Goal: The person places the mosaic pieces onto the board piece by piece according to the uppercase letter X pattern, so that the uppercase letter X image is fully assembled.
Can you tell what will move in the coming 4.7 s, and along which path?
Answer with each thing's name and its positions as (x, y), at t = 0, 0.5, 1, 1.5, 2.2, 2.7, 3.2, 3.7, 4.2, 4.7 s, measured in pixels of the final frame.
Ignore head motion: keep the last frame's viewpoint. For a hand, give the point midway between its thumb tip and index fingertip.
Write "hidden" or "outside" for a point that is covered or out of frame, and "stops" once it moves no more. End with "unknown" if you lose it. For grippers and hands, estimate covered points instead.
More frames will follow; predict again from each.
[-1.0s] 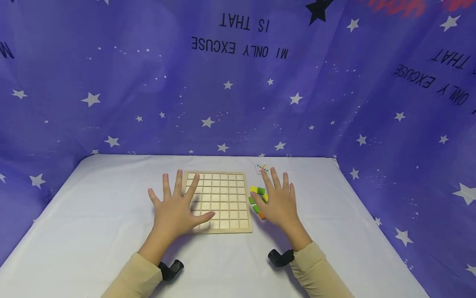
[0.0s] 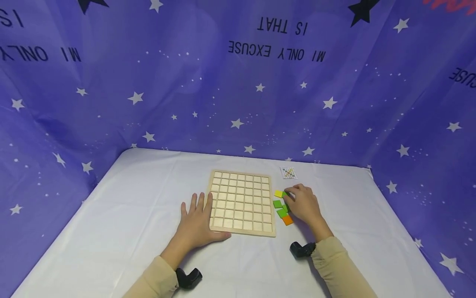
green square tile: (286, 194) (285, 191) (264, 182) (240, 180) (226, 180) stops
right hand: (284, 194) (283, 191) (261, 181) (237, 178) (224, 179) (223, 181) (231, 182) (264, 190) (274, 203) (274, 198)

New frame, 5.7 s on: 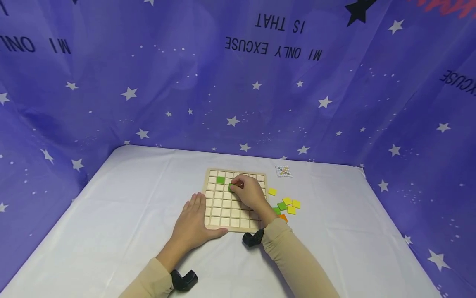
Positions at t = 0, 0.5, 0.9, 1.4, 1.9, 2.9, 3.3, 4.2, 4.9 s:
orange square tile: (283, 218) (283, 218) (283, 218) (283, 218) (283, 218) (283, 219) (280, 216) (239, 194) (235, 195)
right hand: (229, 186) (225, 186) (226, 187) (242, 185) (275, 191) (283, 221) (281, 216) (238, 195) (235, 195)

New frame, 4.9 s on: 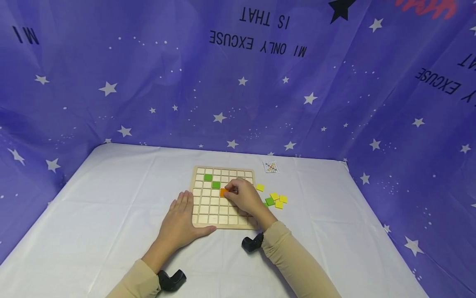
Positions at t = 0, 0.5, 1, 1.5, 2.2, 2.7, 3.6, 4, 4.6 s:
green square tile: (269, 201) (269, 201) (269, 201) (269, 201) (260, 196) (236, 199) stops
right hand: (222, 193) (222, 194) (240, 197) (266, 200) (258, 195) (234, 199) (230, 206) (247, 200) (261, 208)

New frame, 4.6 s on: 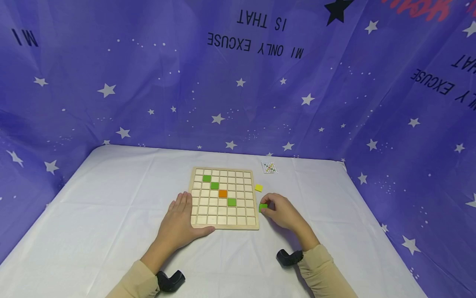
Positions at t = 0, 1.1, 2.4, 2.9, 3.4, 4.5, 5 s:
green square tile: (263, 207) (240, 211) stops
yellow square tile: (259, 188) (259, 188) (259, 188) (259, 188) (256, 180) (240, 179) (239, 180)
right hand: (259, 208) (238, 211) (249, 196) (256, 188) (253, 180) (236, 179) (239, 182)

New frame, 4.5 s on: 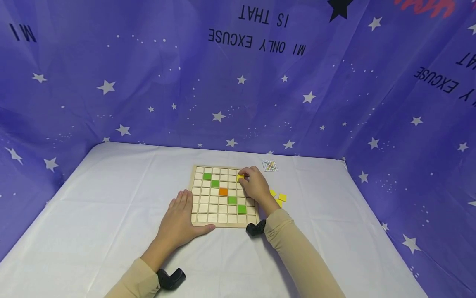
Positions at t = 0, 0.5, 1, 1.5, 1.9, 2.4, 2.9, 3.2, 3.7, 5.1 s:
yellow square tile: (273, 194) (272, 194) (271, 194) (271, 193) (263, 186) (237, 183) (232, 184) stops
yellow square tile: (282, 197) (282, 197) (282, 197) (282, 197) (282, 197) (282, 197) (282, 197) (282, 197) (282, 197) (265, 191)
right hand: (237, 178) (240, 180) (264, 192) (269, 194) (260, 187) (235, 184) (230, 183) (229, 186) (244, 186) (262, 191)

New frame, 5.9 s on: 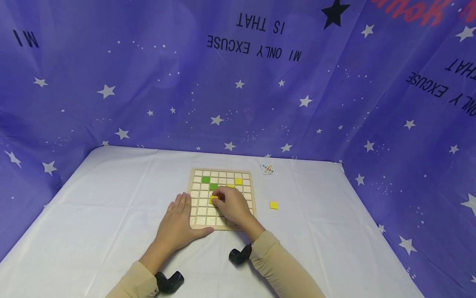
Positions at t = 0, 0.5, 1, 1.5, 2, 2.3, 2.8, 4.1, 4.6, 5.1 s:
yellow square tile: (274, 205) (274, 205) (274, 205) (274, 205) (274, 204) (274, 204) (266, 201) (201, 209) stops
right hand: (210, 200) (210, 204) (213, 207) (247, 201) (270, 199) (272, 202) (264, 201) (199, 210) stops

